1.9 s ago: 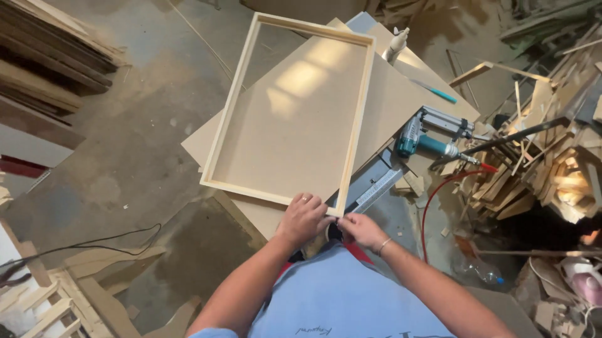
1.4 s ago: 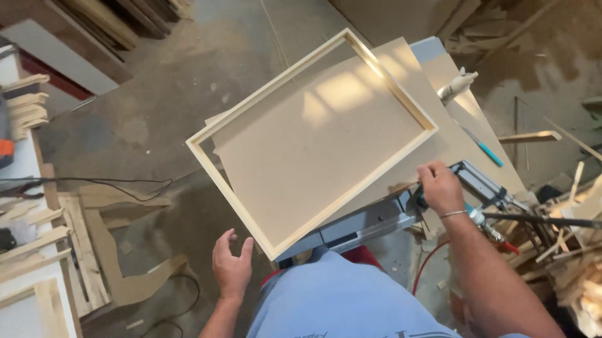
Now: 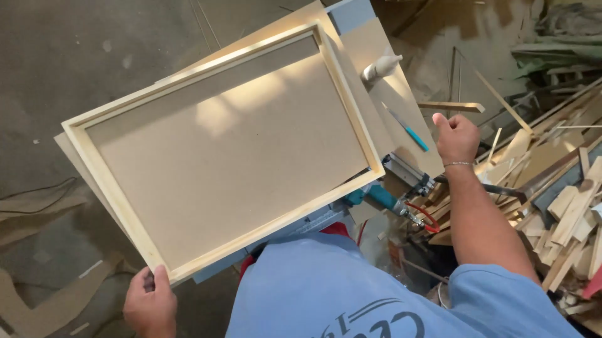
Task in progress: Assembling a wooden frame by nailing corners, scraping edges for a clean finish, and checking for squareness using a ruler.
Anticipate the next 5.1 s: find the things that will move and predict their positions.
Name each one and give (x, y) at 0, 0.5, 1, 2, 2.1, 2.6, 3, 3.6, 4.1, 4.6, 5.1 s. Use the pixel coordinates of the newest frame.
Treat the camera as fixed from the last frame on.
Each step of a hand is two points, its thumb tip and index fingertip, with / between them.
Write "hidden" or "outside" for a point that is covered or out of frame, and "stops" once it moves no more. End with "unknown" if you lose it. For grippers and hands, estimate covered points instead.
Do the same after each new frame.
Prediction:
rectangular pine wood frame: (226, 150) (264, 147) (262, 137) (231, 144) (230, 144) (228, 142) (230, 143) (243, 138) (243, 137) (250, 136) (250, 125)
knife with teal handle: (406, 129) hidden hidden (103, 132) (101, 131) (98, 132) (101, 127) (153, 132) (234, 158) (311, 173) (460, 131)
left hand: (159, 268)/(153, 268) (166, 275)/(168, 270) (171, 266)/(171, 267) (140, 164)/(92, 149) (140, 164)/(91, 149) (141, 164)/(92, 149) (141, 165)/(92, 149) (139, 165)/(92, 148) (132, 168)/(98, 147) (129, 167)/(96, 151) (219, 144)/(202, 127)

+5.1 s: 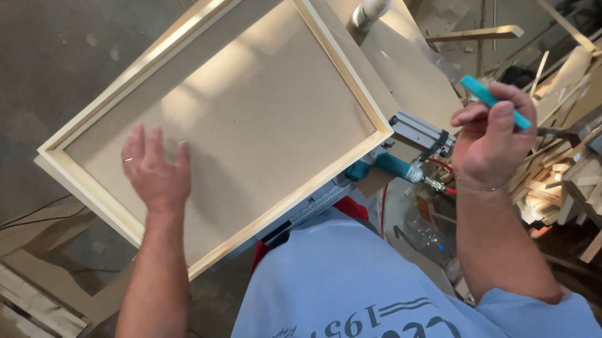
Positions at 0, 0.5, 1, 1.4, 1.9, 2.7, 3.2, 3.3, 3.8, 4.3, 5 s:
rectangular pine wood frame: (216, 115) (221, 115) (192, 131) (195, 137) (198, 139) (199, 141) (189, 131) (184, 135) (206, 111) (201, 115) (203, 106)
knife with teal handle: (473, 86) (452, 106) (377, 107) (352, 116) (349, 115) (352, 119) (416, 99) (410, 101) (385, 118) (383, 118) (386, 124)
left hand: (185, 144)/(159, 129) (313, 185)/(308, 186) (295, 180)/(291, 182) (280, 180)/(281, 188) (277, 182)/(281, 188) (278, 179)/(280, 189) (314, 170)/(299, 168) (338, 157)/(330, 142) (370, 131)/(366, 118) stops
right hand: (501, 104)/(492, 90) (471, 115)/(467, 107) (380, 113)/(382, 109) (351, 124)/(355, 116) (350, 123)/(352, 116) (351, 125)/(354, 120) (392, 96)/(401, 102) (396, 101)/(395, 106) (379, 119)/(378, 107) (376, 116)/(373, 106) (375, 122)/(375, 110)

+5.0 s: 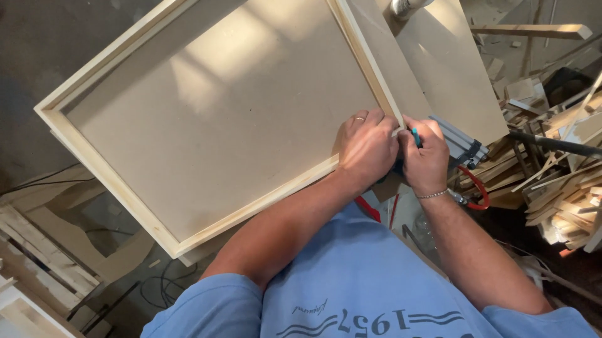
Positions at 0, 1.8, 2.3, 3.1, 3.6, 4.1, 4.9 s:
rectangular pine wood frame: (221, 96) (220, 151) (194, 157) (195, 142) (194, 143) (193, 143) (204, 162)
knife with teal handle: (413, 134) (433, 81) stops
white glue bottle: (406, 6) hidden outside outside hidden hidden outside
left hand: (394, 139)/(390, 129) (238, 258)/(233, 260) (196, 198)/(190, 202) (182, 76)/(142, 55) unknown

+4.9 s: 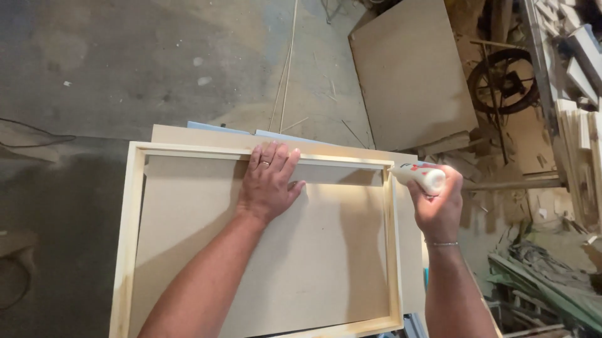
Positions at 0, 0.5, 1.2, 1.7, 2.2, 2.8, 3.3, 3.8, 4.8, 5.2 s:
rectangular pine wood frame: (263, 244) (261, 248) (261, 247) (265, 250) (282, 242) (289, 243) (288, 249) (290, 245) (287, 232) (286, 232)
knife with teal handle: (426, 278) (426, 278) (426, 278) (426, 278) (426, 278) (436, 283) (444, 287) (408, 242) (390, 189) (385, 190)
white glue bottle: (420, 177) (412, 174) (414, 174) (468, 217) (475, 249) (442, 247) stops
right hand: (408, 181)/(438, 169) (403, 180)/(425, 167) (402, 180)/(424, 167) (484, 232)/(461, 226) (452, 254)/(463, 238) (424, 266)/(434, 265) (447, 294)/(449, 298) (411, 258)/(416, 248) (387, 212)/(392, 197) (385, 209)/(387, 194)

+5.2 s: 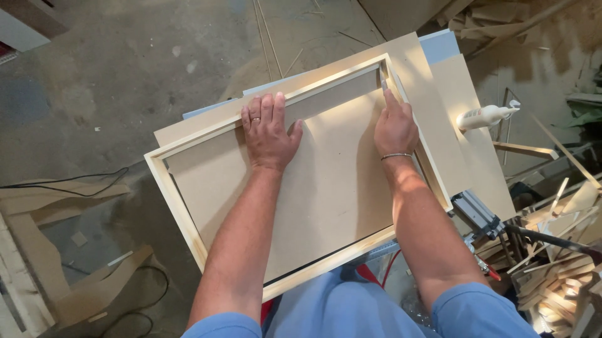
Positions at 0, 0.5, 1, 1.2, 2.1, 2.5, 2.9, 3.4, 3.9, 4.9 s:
rectangular pine wood frame: (298, 174) (298, 174) (299, 173) (299, 172) (296, 173) (300, 180) (309, 187) (296, 181) stops
knife with teal handle: (386, 90) (385, 90) (387, 90) (387, 90) (385, 91) (378, 137) (263, 175) (202, 161) (196, 158) (192, 154)
left hand: (297, 123)/(283, 99) (297, 123)/(283, 99) (298, 123)/(284, 99) (298, 123)/(283, 98) (297, 123)/(283, 100) (293, 122)/(279, 101) (193, 199)/(163, 190) (188, 214)/(172, 203) stops
right hand: (389, 110)/(387, 93) (389, 113)/(386, 96) (387, 108)/(387, 93) (386, 105)/(388, 94) (389, 104)/(387, 96) (383, 138)/(372, 130) (274, 180)/(264, 170) (220, 165)/(209, 160) (212, 160)/(200, 156) (208, 158)/(196, 155)

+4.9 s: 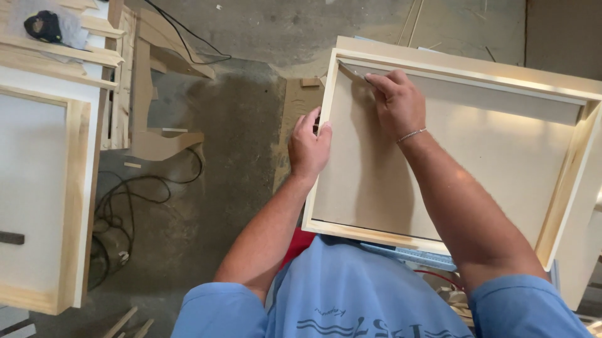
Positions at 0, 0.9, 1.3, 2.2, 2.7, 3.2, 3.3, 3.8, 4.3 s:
rectangular pine wood frame: (450, 158) (416, 150) (417, 153) (427, 154) (415, 157) (416, 138) (415, 141) (412, 152) (417, 154)
knife with teal handle: (363, 77) (335, 217) (332, 212) (336, 204) (548, 191) outside outside outside (571, 146)
left hand: (327, 127)/(320, 109) (313, 178)/(313, 173) (313, 181)/(313, 177) (312, 179)/(311, 174) (310, 178)/(305, 176) (312, 176)/(309, 182) (312, 177)/(308, 184) (308, 180)/(305, 190) (311, 182)/(307, 188)
right hand: (374, 90)/(367, 80) (350, 216)/(343, 212) (345, 209)/(337, 208) (352, 201)/(344, 201) (550, 200)/(535, 197) outside outside outside (570, 163)/(570, 141)

